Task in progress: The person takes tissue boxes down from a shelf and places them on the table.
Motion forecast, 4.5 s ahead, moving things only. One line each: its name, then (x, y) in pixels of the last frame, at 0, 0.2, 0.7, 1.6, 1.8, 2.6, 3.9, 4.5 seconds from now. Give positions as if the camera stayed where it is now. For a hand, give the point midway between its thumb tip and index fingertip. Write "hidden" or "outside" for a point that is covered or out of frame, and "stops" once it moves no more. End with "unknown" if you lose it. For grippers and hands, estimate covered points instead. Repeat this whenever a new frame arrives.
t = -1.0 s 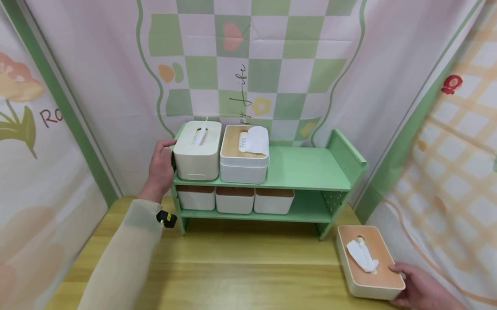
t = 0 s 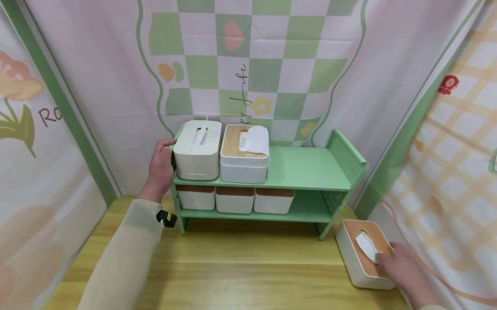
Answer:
white tissue box with orange-brown lid: (368, 253) (368, 253) (371, 252) (379, 252) stops
right hand: (393, 247) (376, 243) (369, 254) (379, 254) (379, 253) (366, 200) (270, 166) (262, 168)

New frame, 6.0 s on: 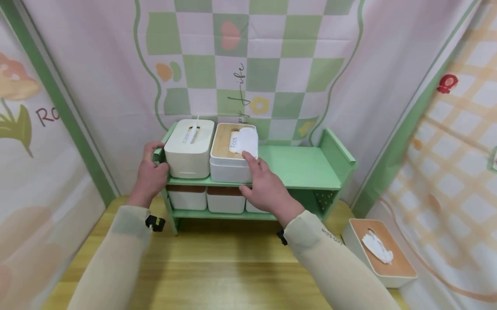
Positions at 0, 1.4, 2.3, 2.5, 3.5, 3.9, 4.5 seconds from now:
white tissue box with light bamboo lid: (234, 152) (237, 153) (238, 153) (240, 155) (242, 157) (246, 160) (248, 161)
left hand: (175, 156) (170, 146) stops
right hand: (252, 169) (245, 164) (243, 167) (244, 168) (248, 170) (254, 176) (283, 172)

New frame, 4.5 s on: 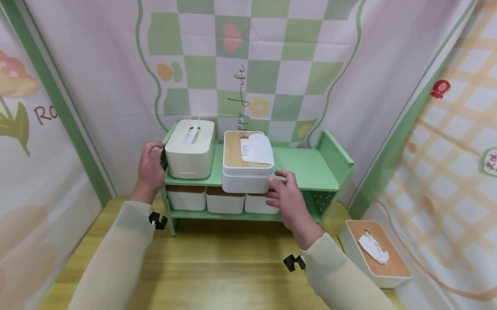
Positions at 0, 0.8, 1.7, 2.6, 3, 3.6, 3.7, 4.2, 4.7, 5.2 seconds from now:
white tissue box with light bamboo lid: (248, 161) (248, 163) (251, 168) (253, 171) (254, 173) (258, 179) (259, 181) (266, 192) (275, 200) (280, 209)
right hand: (282, 173) (280, 166) (284, 170) (283, 174) (285, 175) (289, 184) (290, 186) (299, 195) (310, 205) (316, 219)

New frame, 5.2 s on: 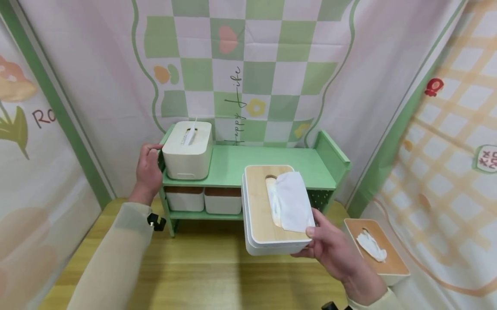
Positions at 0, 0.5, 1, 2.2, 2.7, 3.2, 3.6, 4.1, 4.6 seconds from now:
white tissue box with light bamboo lid: (276, 208) (277, 228) (283, 237) (308, 264) stops
right hand: (313, 218) (312, 233) (319, 241) (339, 271) (344, 277) unknown

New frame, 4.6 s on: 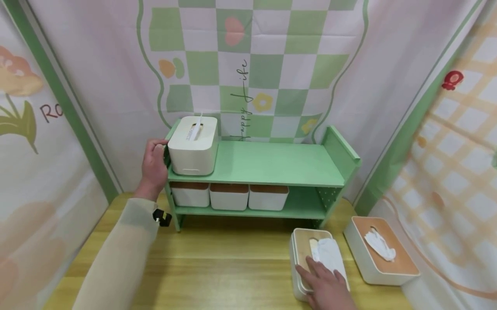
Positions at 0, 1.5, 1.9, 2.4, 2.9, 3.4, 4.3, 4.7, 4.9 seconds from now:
white tissue box with light bamboo lid: (318, 264) (339, 267) (345, 267) (347, 266) (348, 263) (349, 259) (348, 245) (346, 240) (346, 240)
right hand: (312, 281) (336, 285) (341, 284) (345, 283) (347, 280) (348, 274) (346, 255) (344, 249) (349, 242)

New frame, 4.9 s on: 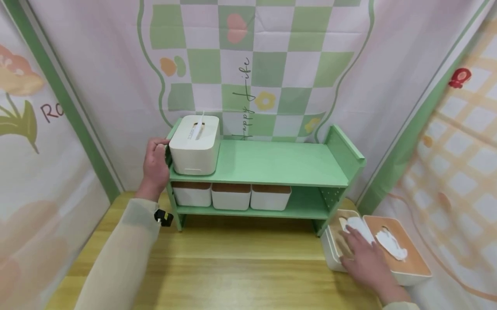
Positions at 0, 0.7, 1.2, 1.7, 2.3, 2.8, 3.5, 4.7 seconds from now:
white tissue box with light bamboo lid: (349, 241) (348, 242) (348, 242) (348, 242) (348, 242) (346, 242) (346, 245) (340, 255)
right hand: (353, 243) (385, 241) unknown

